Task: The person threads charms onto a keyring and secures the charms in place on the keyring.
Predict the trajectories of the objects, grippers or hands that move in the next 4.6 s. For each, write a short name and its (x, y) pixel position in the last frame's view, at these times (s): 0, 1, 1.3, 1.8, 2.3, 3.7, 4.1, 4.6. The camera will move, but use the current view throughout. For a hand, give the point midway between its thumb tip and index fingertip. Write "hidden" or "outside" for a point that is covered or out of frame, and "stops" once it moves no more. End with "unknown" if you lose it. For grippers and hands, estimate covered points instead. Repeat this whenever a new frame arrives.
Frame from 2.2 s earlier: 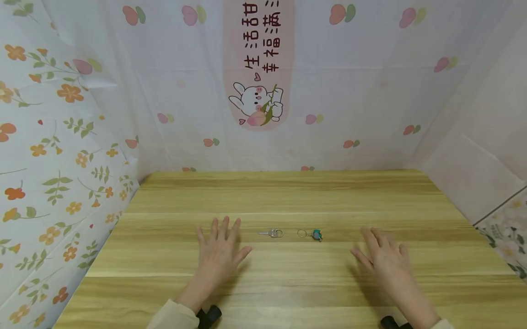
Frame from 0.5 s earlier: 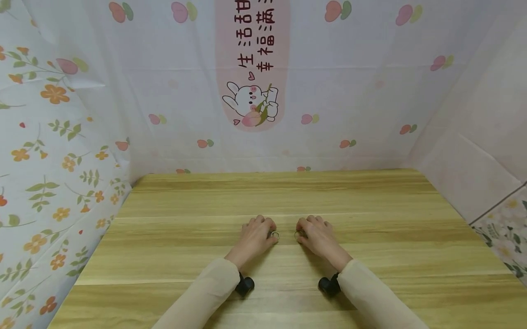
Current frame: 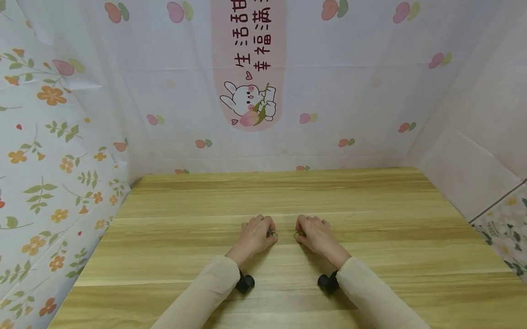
silver key on a keyring: (273, 234) (283, 241) (287, 245) (288, 247) (289, 250) (294, 249) stops
teal charm with chain and ring: (300, 241) (305, 256) (301, 255) (299, 253) (298, 254) hidden hidden (315, 264)
left hand: (277, 237) (283, 238) (288, 243) (290, 245) (291, 245) (297, 248) (298, 252) (299, 253)

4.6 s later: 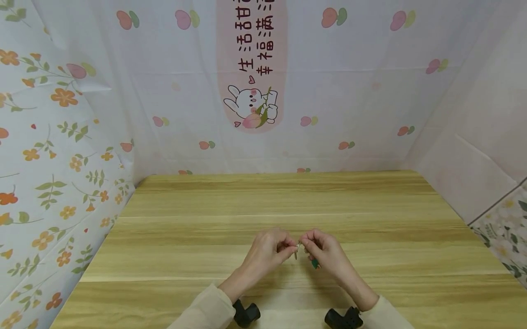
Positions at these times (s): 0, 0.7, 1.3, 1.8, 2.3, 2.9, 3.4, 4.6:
teal charm with chain and ring: (315, 262) (304, 250) hidden hidden hidden hidden hidden hidden

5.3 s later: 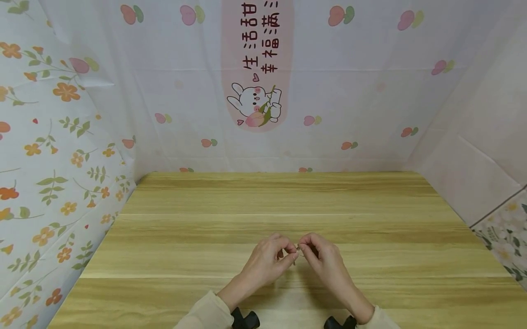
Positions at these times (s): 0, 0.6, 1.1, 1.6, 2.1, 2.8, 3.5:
silver key on a keyring: (294, 257) (296, 253) (291, 243) (286, 241) (277, 245) (276, 250) (276, 253)
teal charm with chain and ring: hidden (314, 267) (313, 253) (313, 245) (311, 243) (304, 251) (304, 253)
left hand: (298, 257) (299, 255) (293, 239) (289, 237) (284, 237) (280, 249) (278, 251)
right hand: (302, 248) (303, 248) (301, 253) (309, 248) (308, 246) (305, 255) (306, 258)

